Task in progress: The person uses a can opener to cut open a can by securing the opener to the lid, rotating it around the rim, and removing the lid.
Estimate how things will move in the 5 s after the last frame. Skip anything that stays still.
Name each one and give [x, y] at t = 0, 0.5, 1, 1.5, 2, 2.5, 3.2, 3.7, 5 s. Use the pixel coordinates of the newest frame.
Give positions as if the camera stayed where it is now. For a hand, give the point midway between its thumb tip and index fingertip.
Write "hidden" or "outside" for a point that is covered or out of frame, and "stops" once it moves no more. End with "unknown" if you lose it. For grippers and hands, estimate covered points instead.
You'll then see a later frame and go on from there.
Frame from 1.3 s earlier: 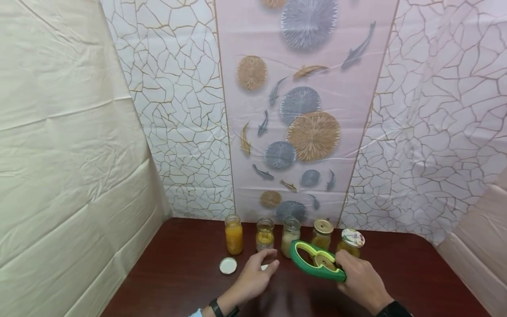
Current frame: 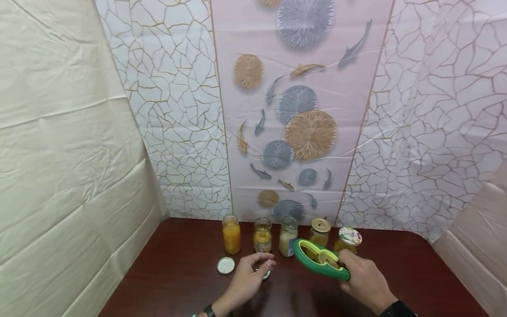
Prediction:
green jar opener: [322, 260] [320, 258] [317, 260] [311, 260] [310, 261] [311, 264] [311, 265] [311, 263] [317, 259]
gold metal jar lid: [328, 260] [326, 259] [322, 260] [317, 260] [318, 262] [319, 266] [320, 267] [313, 264] hidden
left hand: [279, 257] [282, 262] [297, 264] [319, 249] [321, 249] [323, 253] [324, 253] [317, 252] [312, 270]

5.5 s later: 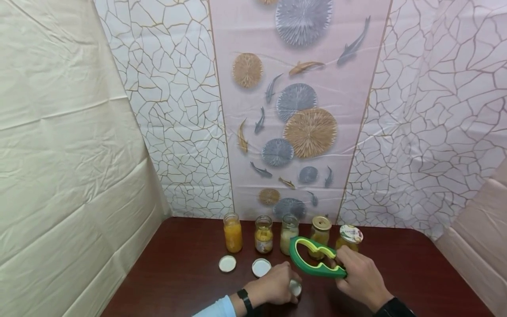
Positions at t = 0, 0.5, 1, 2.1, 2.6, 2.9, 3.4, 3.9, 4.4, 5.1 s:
green jar opener: [318, 258] [318, 259] [322, 260] [329, 260] [328, 261] [326, 260] [327, 258] [337, 251] [339, 251] [339, 246]
gold metal jar lid: [295, 287] [296, 294] [294, 296] [291, 272] [291, 272] [291, 272] [288, 271] [284, 268] stops
left hand: [305, 290] [303, 300] [301, 299] [300, 275] [300, 275] [300, 273] [299, 268] [298, 264] [316, 256] [324, 235]
right hand: [344, 266] [345, 267] [346, 268] [353, 270] [353, 271] [351, 270] [349, 268] [364, 268] [367, 267] [369, 260]

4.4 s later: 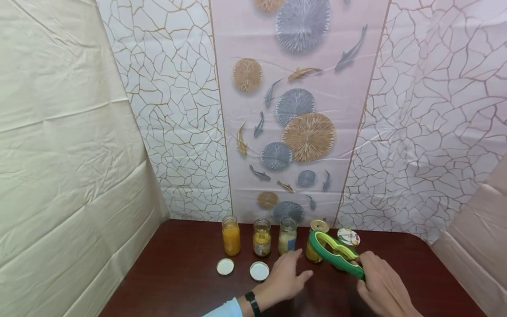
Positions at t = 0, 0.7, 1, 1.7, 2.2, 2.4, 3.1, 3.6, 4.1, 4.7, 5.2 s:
green jar opener: [337, 254] [336, 249] [336, 249] [340, 247] [333, 244] [325, 244] [309, 247] [309, 250] [311, 253] [311, 257] [315, 269]
glass jar of yellow-green fruit: [315, 243] [316, 240] [315, 241] [309, 256] [302, 261] [302, 262] [306, 273] [307, 276] [308, 276] [310, 281] [315, 291]
gold metal jar lid: [319, 226] [319, 226] [318, 227] [311, 238] [305, 243] [306, 244] [315, 249] [317, 252] [319, 255] [320, 258] [324, 266]
left hand: [313, 259] [322, 238] [322, 239] [317, 249] [309, 254] [310, 255] [314, 261] [317, 265] [318, 266] [317, 267] [320, 274]
right hand: [365, 269] [366, 263] [365, 262] [368, 262] [360, 257] [353, 256] [343, 254] [341, 259] [343, 261] stops

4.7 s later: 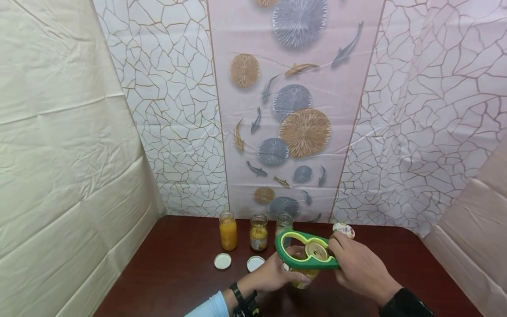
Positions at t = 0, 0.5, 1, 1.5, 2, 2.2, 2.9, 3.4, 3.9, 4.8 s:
green jar opener: [307, 251] [311, 262] [314, 262] [314, 263] [321, 259] [329, 259] [334, 263] stops
glass jar of yellow-green fruit: [306, 273] [311, 281] [313, 282] [313, 284] [303, 278] [294, 274] [296, 268] [304, 260] [305, 255] [309, 241]
gold metal jar lid: [316, 252] [319, 258] [322, 260] [322, 261] [329, 257] [337, 258] [342, 263] stops
left hand: [313, 260] [316, 267] [318, 269] [319, 271] [308, 267] [299, 265] [302, 261] [311, 256] [311, 252] [315, 238]
right hand: [337, 256] [337, 258] [337, 260] [338, 262] [347, 261] [354, 262] [362, 268] [364, 270] [363, 270] [360, 270]

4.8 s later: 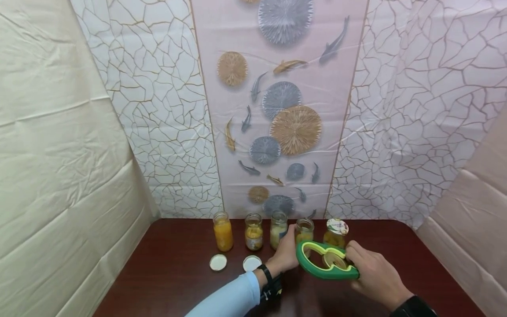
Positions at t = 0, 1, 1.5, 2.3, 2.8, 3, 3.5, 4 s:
green jar opener: [327, 261] [329, 258] [329, 260] [332, 258] [328, 261] [323, 263] [316, 263] [315, 263]
gold metal jar lid: [335, 260] [335, 258] [336, 260] [339, 258] [335, 262] [331, 264] [325, 263] [324, 263]
left hand: [309, 235] [309, 231] [302, 243] [282, 242] [297, 252] [310, 261] [329, 257] [329, 254]
right hand: [354, 266] [354, 264] [356, 266] [358, 266] [355, 267] [348, 269] [342, 267] [338, 266]

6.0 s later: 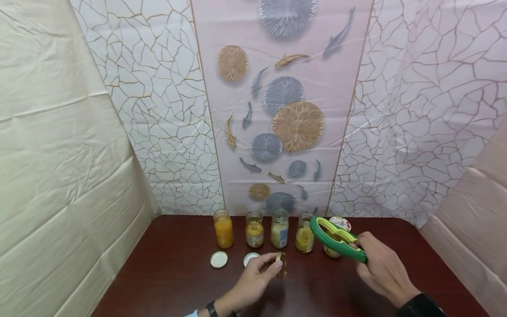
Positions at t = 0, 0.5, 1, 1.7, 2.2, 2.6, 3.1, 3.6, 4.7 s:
green jar opener: [338, 240] [338, 239] [330, 240] [330, 247] [329, 244] [334, 243] [331, 243] [334, 245] [356, 237]
gold metal jar lid: [281, 265] [295, 268] [301, 291] [304, 295] [306, 284] [307, 275] [309, 273] [309, 272] [303, 270]
left hand: [288, 256] [304, 267] [311, 293] [313, 297] [314, 287] [315, 280] [317, 275] [318, 272] [309, 261]
right hand: [362, 251] [361, 253] [352, 249] [346, 253] [345, 251] [349, 251] [351, 253] [353, 257] [380, 253]

